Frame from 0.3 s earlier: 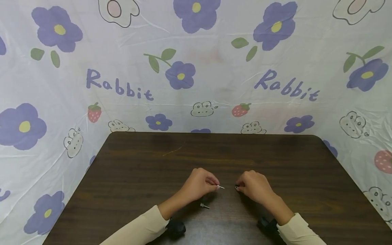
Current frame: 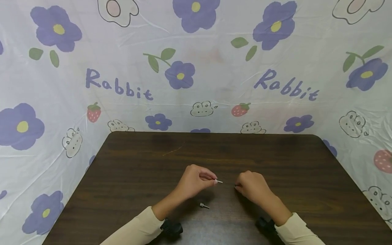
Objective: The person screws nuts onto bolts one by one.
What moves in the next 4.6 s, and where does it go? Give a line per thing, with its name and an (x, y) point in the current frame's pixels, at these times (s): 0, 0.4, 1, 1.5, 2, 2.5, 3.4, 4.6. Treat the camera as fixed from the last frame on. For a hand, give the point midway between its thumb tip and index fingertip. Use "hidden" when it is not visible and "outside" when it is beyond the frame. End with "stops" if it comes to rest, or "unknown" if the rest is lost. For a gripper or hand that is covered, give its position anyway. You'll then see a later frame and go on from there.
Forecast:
silver bolt: (218, 182) (213, 177) (206, 169) (204, 164) (206, 165) stops
small silver nut: (236, 186) (232, 182) (226, 176) (220, 166) (214, 164) (212, 165) stops
left hand: (218, 176) (214, 172) (207, 165) (203, 161) (205, 161) stops
right hand: (237, 184) (238, 183) (227, 172) (221, 165) (216, 162) (215, 163) stops

